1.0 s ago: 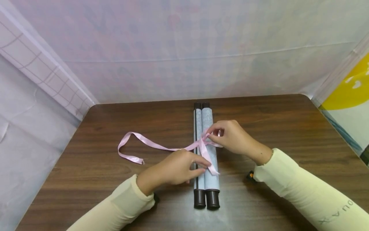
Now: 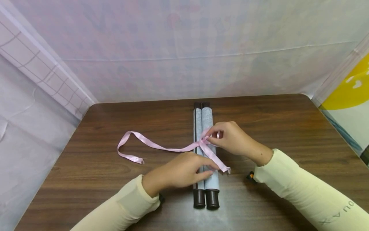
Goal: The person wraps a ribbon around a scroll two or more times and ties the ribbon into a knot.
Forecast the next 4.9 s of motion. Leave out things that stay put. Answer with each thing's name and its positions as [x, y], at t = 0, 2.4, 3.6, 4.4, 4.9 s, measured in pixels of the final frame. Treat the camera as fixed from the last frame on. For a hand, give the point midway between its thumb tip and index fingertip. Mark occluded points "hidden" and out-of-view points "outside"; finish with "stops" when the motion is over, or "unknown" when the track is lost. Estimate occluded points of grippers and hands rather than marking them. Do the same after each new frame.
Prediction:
left hand: [214, 170] [198, 139] [196, 136] [195, 143] [195, 144]
right hand: [204, 139] [201, 142] [243, 164] [262, 159] [268, 157]

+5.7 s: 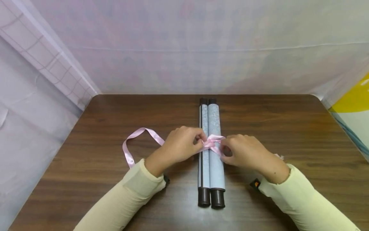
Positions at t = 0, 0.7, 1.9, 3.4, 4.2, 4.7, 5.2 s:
right hand: [222, 155] [219, 144] [215, 138] [211, 135] [212, 136] [217, 134] unknown

